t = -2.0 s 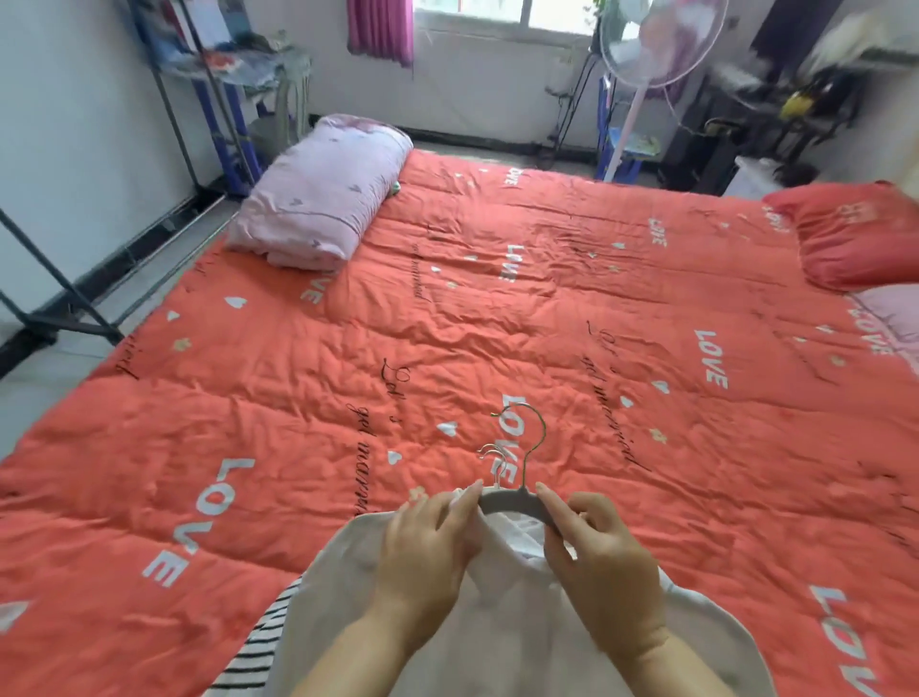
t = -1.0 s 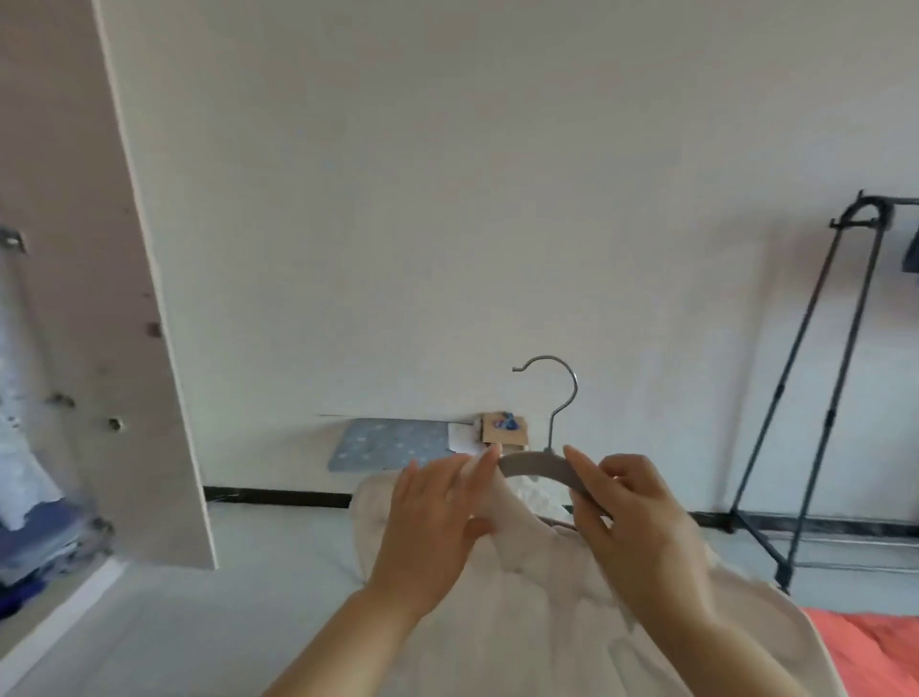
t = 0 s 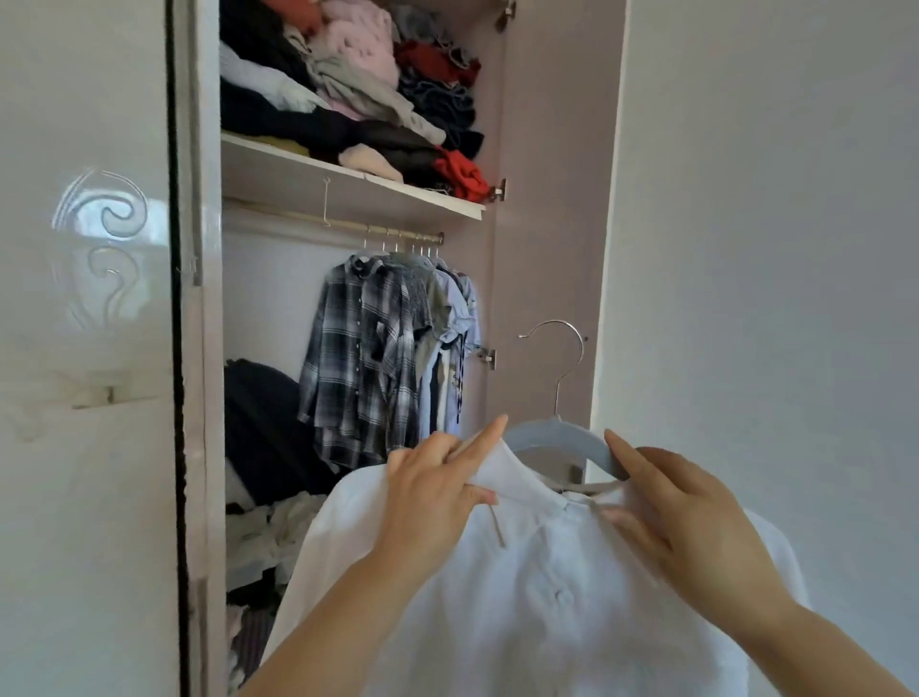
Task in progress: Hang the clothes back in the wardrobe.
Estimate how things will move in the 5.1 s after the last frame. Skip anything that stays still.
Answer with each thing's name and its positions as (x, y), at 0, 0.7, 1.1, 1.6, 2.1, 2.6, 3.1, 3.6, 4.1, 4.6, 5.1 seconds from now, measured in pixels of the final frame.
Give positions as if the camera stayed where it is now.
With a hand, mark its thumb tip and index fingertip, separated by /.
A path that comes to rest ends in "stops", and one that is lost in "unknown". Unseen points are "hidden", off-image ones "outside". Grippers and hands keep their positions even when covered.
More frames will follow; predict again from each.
white collared shirt on hanger: (546, 596) (419, 409) (390, 359) (363, 313) (358, 317) (359, 344) (359, 344) hidden hidden hidden hidden
left hand: (503, 486)/(496, 412) (381, 358)/(378, 317) (348, 326)/(346, 298) (325, 298)/(321, 275) (316, 325)/(309, 310) (318, 368)/(308, 358) (415, 465)/(410, 448) (661, 632)/(663, 604) unknown
right hand: (612, 500)/(609, 432) (441, 356)/(437, 335) (394, 299)/(388, 278) (379, 259)/(372, 253) (370, 273)/(366, 261) (377, 317)/(371, 311) (469, 478)/(468, 468) outside/(769, 670) unknown

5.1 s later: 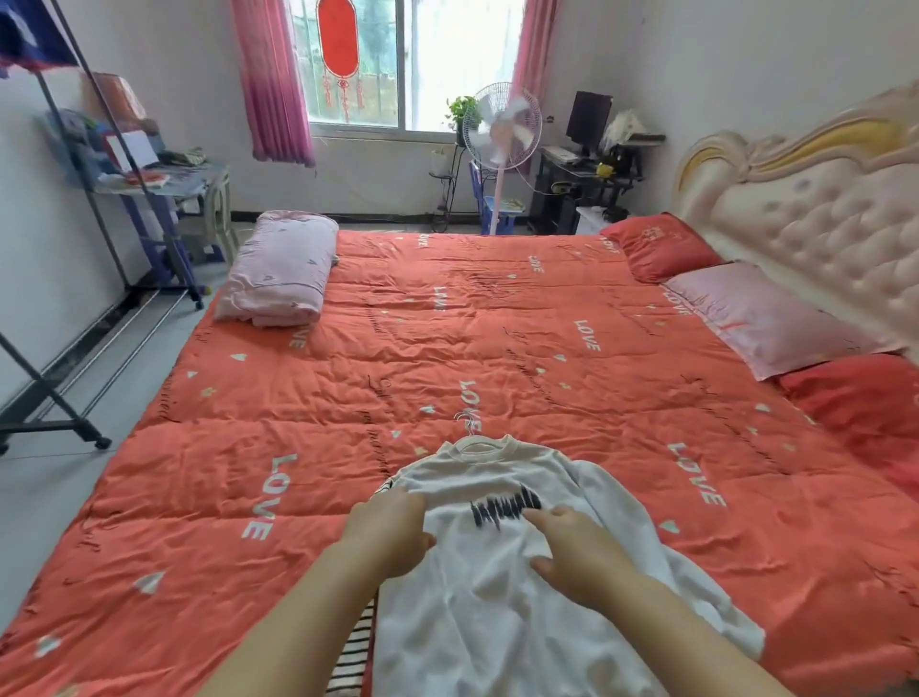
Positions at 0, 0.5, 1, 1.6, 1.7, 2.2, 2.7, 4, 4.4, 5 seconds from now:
white sweatshirt with black print on hanger: (510, 575) (510, 575) (510, 575) (507, 515) (507, 496) (458, 414) (172, 660) hidden hidden hidden
left hand: (439, 527)/(432, 493) (466, 454)/(455, 441) (457, 454)/(448, 440) (460, 432)/(451, 407) (464, 420)/(456, 395) (407, 374)/(404, 323) outside unknown
right hand: (526, 551)/(518, 501) (532, 460)/(519, 443) (488, 442)/(479, 431) (491, 427)/(478, 415) (492, 409)/(475, 394) (443, 350)/(426, 322) outside unknown

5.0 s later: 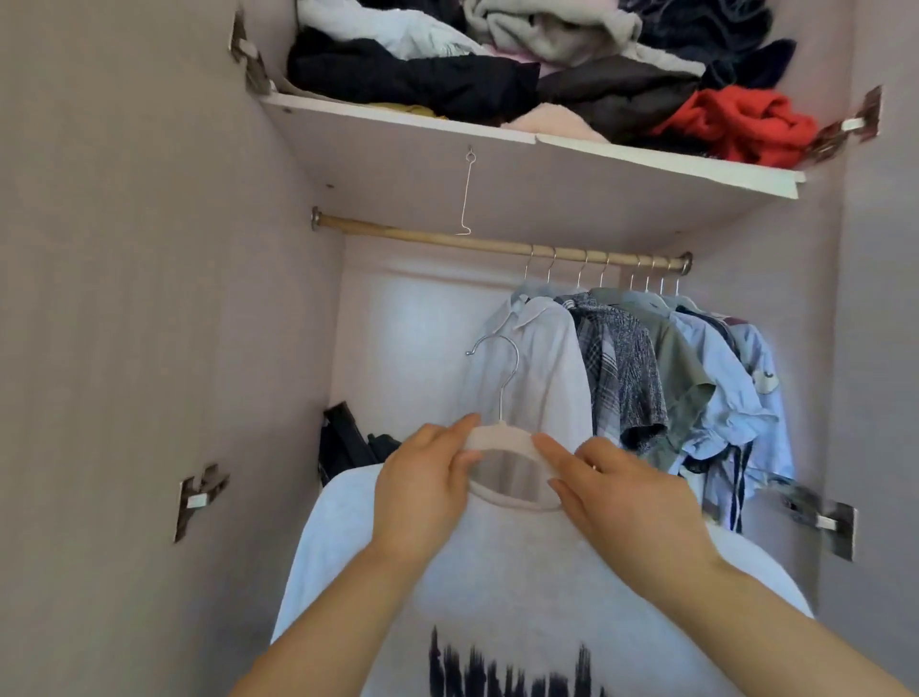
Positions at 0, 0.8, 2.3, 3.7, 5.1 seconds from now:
white sweatshirt with black print on hanger: (517, 604) (499, 394) (495, 451) stops
left hand: (471, 446)/(478, 408) (416, 353)/(418, 329) (475, 592)/(471, 553) unknown
right hand: (573, 511)/(544, 446) (517, 298)/(507, 286) outside/(573, 673) unknown

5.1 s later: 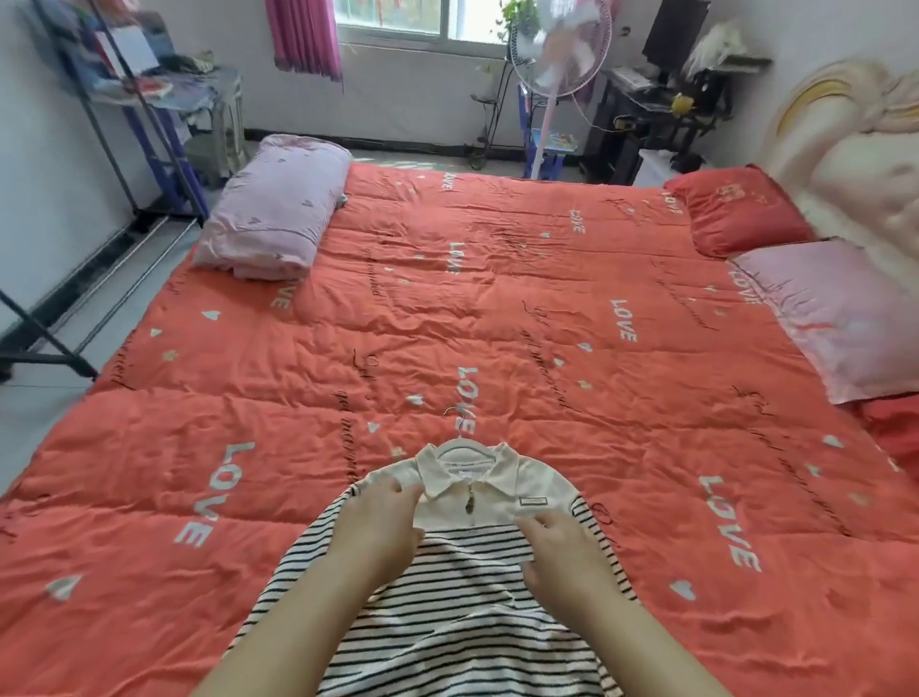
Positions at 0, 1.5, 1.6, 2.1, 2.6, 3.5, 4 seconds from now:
striped zip-collar top on hanger: (459, 589) (424, 505) (393, 512) hidden hidden hidden hidden
left hand: (427, 520)/(424, 476) (382, 404)/(374, 365) (332, 408)/(319, 361) unknown
right hand: (526, 549)/(515, 518) (421, 389)/(413, 365) (376, 386)/(364, 355) unknown

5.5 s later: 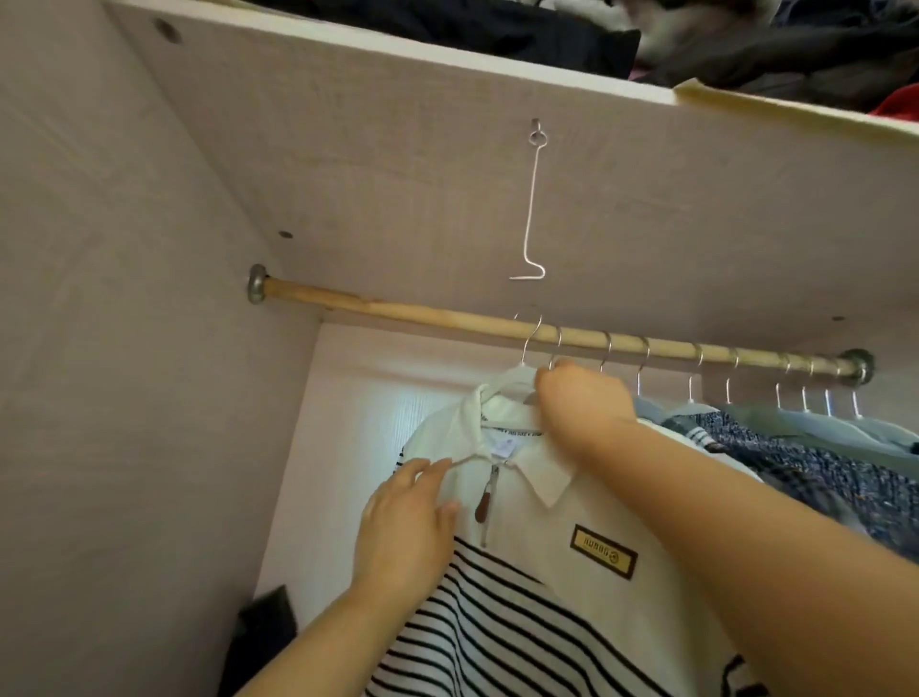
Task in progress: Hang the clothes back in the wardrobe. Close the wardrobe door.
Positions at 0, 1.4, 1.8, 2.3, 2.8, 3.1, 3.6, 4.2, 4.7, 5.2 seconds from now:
striped zip-collar top on hanger: (531, 575) outside stops
left hand: (451, 486)/(448, 438) outside unknown
right hand: (569, 394)/(549, 384) outside unknown

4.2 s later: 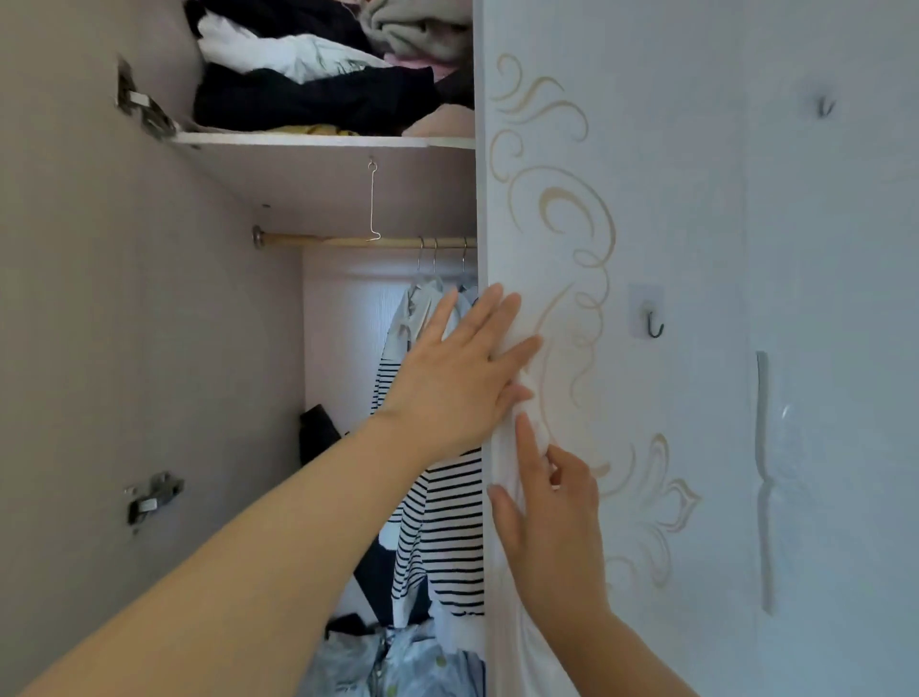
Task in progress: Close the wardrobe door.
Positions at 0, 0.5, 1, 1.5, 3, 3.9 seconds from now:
white wardrobe door with gold scrollwork and keyhole: (617, 345) (590, 344) (578, 364) (589, 382) stops
white wardrobe door with gold scrollwork: (65, 345) (65, 345) (65, 345) (65, 345) (44, 320) (286, 362)
left hand: (530, 377)/(536, 327) (469, 371)/(481, 332) (465, 368)/(479, 333) (357, 455)/(369, 399) (68, 512)/(39, 369) (428, 457)/(411, 398)
right hand: (485, 479)/(520, 409) (442, 440)/(469, 386) (444, 460)/(469, 399) (428, 533)/(436, 471) (65, 255)/(45, 189) (389, 337)/(395, 297)

